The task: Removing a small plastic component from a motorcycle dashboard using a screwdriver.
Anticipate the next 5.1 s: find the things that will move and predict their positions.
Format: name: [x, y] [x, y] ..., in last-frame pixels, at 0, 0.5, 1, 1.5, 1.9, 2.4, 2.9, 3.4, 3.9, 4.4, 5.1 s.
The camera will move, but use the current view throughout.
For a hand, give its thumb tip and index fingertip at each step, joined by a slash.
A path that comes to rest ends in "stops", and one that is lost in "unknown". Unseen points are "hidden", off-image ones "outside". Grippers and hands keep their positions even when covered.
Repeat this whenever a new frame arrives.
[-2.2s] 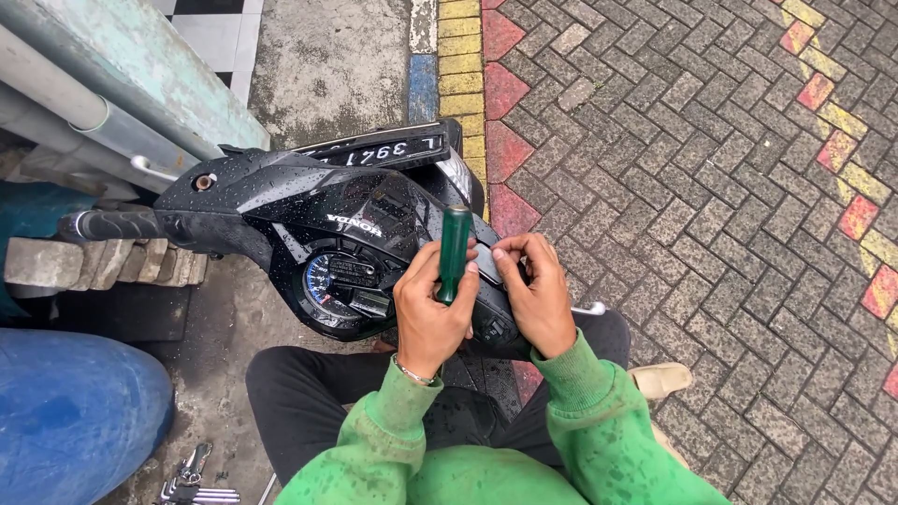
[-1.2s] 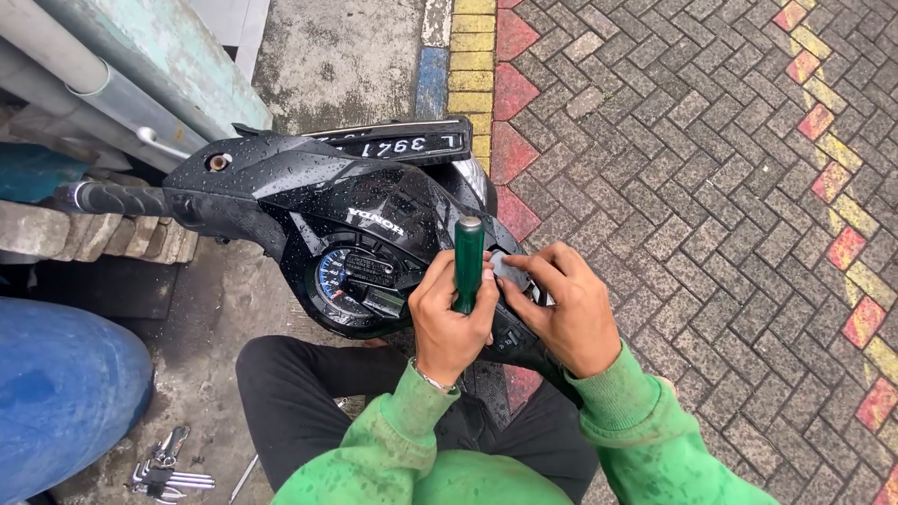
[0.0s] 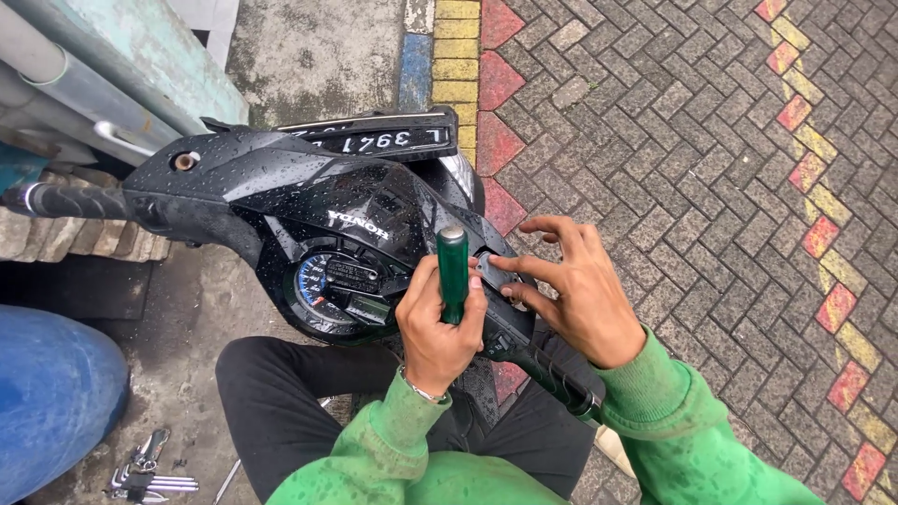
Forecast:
green-handled screwdriver: [453, 275] [483, 281] [466, 271] [456, 274] [462, 277] [456, 274] [454, 275] [466, 309] [509, 413] [523, 395] [529, 390]
small metal screw: hidden hidden hidden hidden hidden hidden hidden hidden hidden [306, 338] [342, 327]
left hand: [474, 277]/[481, 280] [489, 288]/[488, 299] [481, 275]/[490, 284] [477, 274]/[487, 283] [484, 285]/[490, 295] [476, 281]/[484, 290] [477, 280]/[486, 289] [482, 317]/[489, 318] [514, 426]/[517, 382] [302, 346]/[297, 334] [328, 325]/[329, 325]
right hand: [505, 286]/[496, 262] [498, 288]/[506, 263] [497, 289]/[515, 266] [485, 279]/[505, 259] [474, 275]/[496, 255] [482, 272]/[498, 247] [480, 271]/[498, 246] [550, 255]/[551, 217] [498, 414]/[491, 395] [565, 374]/[537, 385] [554, 374]/[529, 379]

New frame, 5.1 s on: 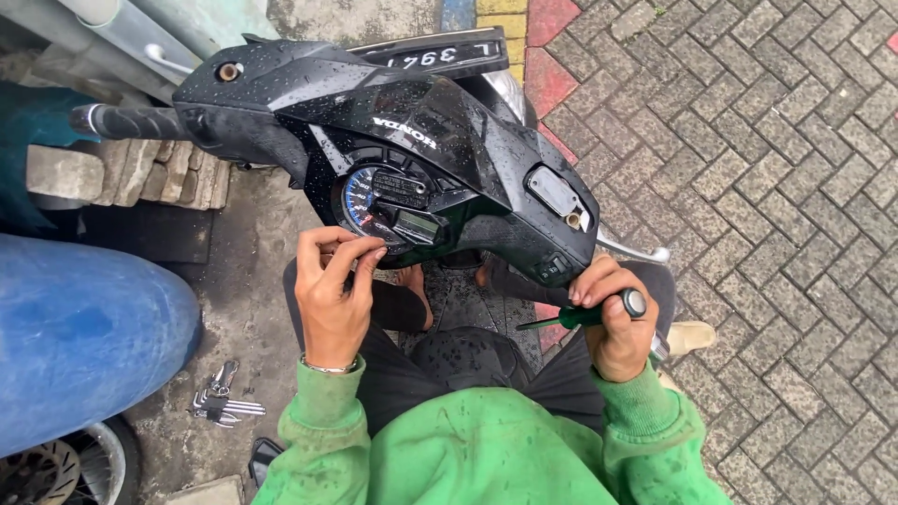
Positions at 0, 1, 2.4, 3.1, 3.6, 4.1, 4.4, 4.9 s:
green-handled screwdriver: [586, 314] [583, 316] [477, 266] [599, 291] [638, 274] [620, 266] [606, 283] [607, 279]
black rectangular reservoir cap: [398, 187] [398, 187] [409, 191] [531, 224] [579, 203] [573, 192] [594, 190] [600, 196]
small metal screw: [391, 244] [362, 222] hidden hidden hidden hidden hidden hidden
left hand: [378, 242]/[379, 241] [347, 242]/[348, 230] [389, 201]/[376, 186] [458, 232]/[462, 218] [559, 178]/[574, 182] [545, 166]/[566, 168] [550, 182]/[568, 186] [563, 195]/[579, 197]
right hand: [616, 296]/[587, 304] [618, 297]/[589, 305] [447, 249]/[461, 203] [551, 245]/[562, 217] [599, 227]/[610, 203] [593, 212]/[599, 194] [617, 210]/[604, 194] [622, 216]/[606, 198]

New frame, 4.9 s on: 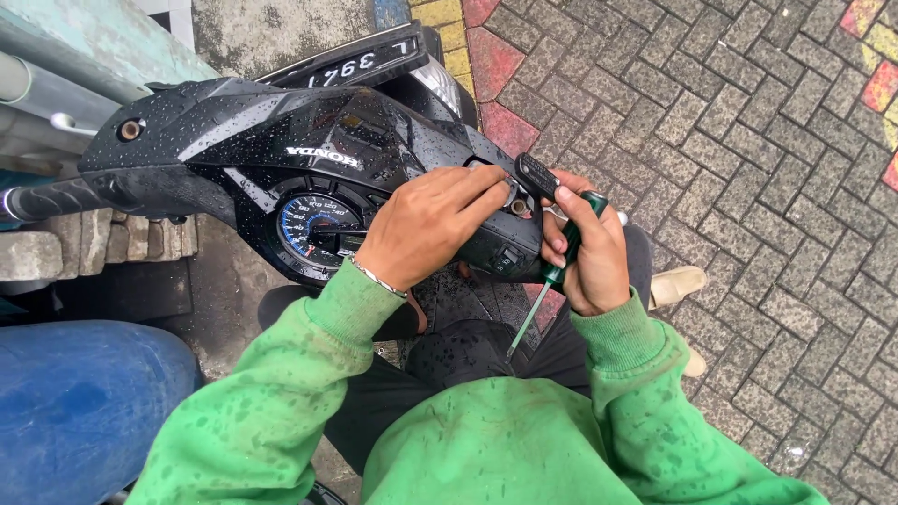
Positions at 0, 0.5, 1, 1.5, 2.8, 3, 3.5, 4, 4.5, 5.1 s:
green-handled screwdriver: [561, 258] [564, 262] [565, 264] [566, 262] [555, 206] [564, 179] [550, 171] [544, 180] stops
black rectangular reservoir cap: [539, 177] [541, 182] [540, 183] [528, 176] [493, 187] [492, 182] [498, 181] [495, 184] [496, 183] [487, 180]
left hand: [491, 189]/[509, 186] [492, 203]/[501, 198] [491, 208]/[498, 200] [489, 204]/[496, 200] [462, 160]/[480, 180] [462, 160]/[479, 186] [467, 156]/[480, 183] [481, 159]/[490, 178] [475, 159]/[493, 165] [473, 165]/[499, 151]
right hand: [561, 193]/[544, 178] [564, 195]/[547, 179] [559, 205]/[552, 184] [551, 198]/[546, 176] [497, 206]/[504, 179] [514, 185]/[516, 164] [506, 186]/[523, 175] [501, 181]/[513, 194] [495, 170]/[514, 182] [489, 179]/[506, 185]

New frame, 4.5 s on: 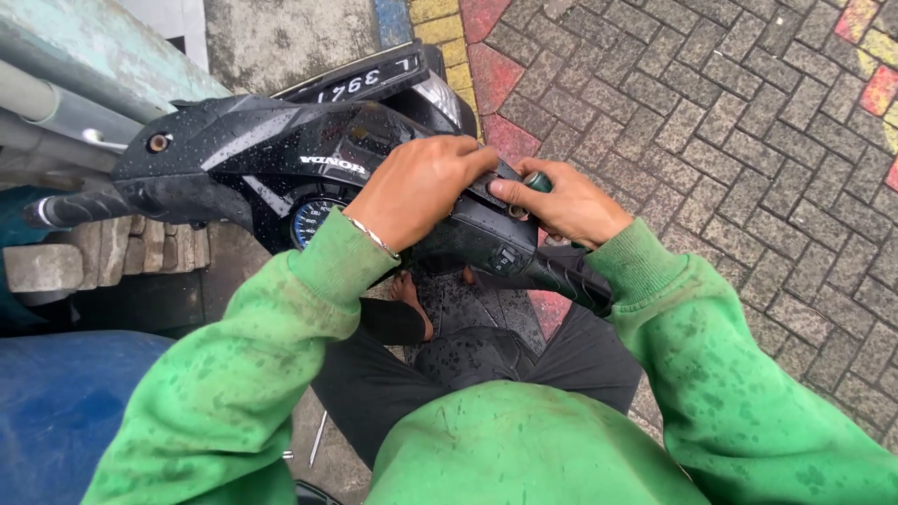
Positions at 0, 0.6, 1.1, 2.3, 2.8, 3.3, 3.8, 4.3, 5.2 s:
left hand: [473, 163]/[490, 169] [471, 168]/[494, 154] [467, 181]/[478, 181] [459, 180]/[477, 180] [457, 186]/[473, 189] [459, 187]/[472, 191] [453, 186]/[473, 187] [462, 187]/[479, 188] [511, 224]/[507, 192]

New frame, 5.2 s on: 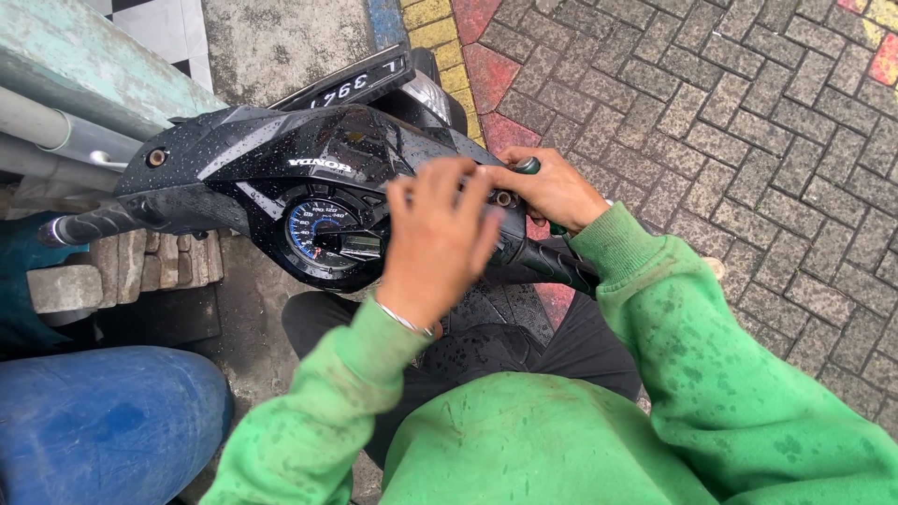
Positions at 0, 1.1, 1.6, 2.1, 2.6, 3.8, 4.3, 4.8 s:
green-handled screwdriver: [530, 170] [636, 117] [535, 83] [515, 97] [497, 108] [479, 84] [499, 82] [492, 87]
left hand: [495, 211]/[489, 179] [533, 214]/[504, 167] [531, 216]/[508, 168] [525, 212]/[504, 173] [523, 213]/[503, 173] [525, 212]/[506, 189] stops
right hand: [482, 171]/[493, 179] [604, 18]/[598, 67] outside/[606, 38] outside/[581, 47] outside/[556, 69] [523, 57]/outside [548, 48]/outside [550, 35]/outside

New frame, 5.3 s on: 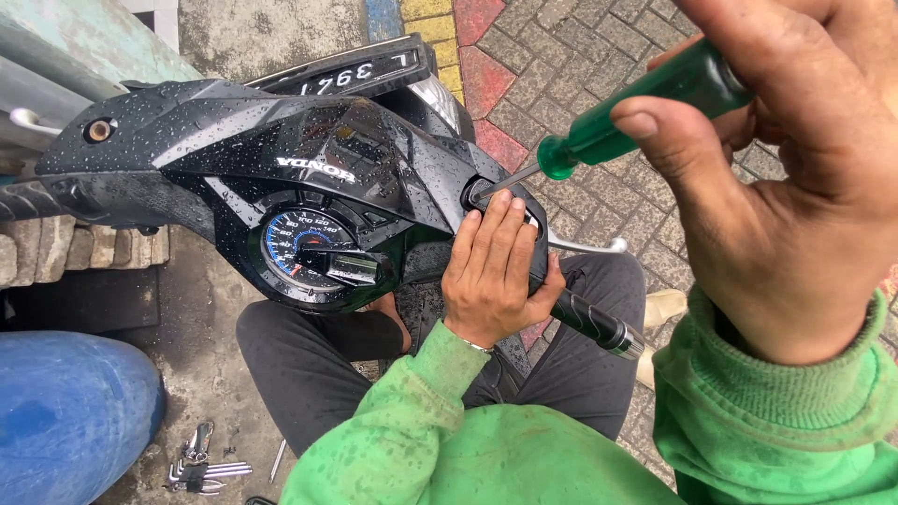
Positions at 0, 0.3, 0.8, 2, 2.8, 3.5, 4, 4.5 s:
green-handled screwdriver: [603, 132] [600, 130] [594, 137] [597, 142] [603, 150] [606, 131] [601, 107] [596, 129]
right hand: [681, 73]/outside [663, 68]/outside [679, 55]/outside [724, 99]/outside [681, 72]/[648, 34] [639, 25]/[661, 64] [689, 22]/outside [639, 41]/outside

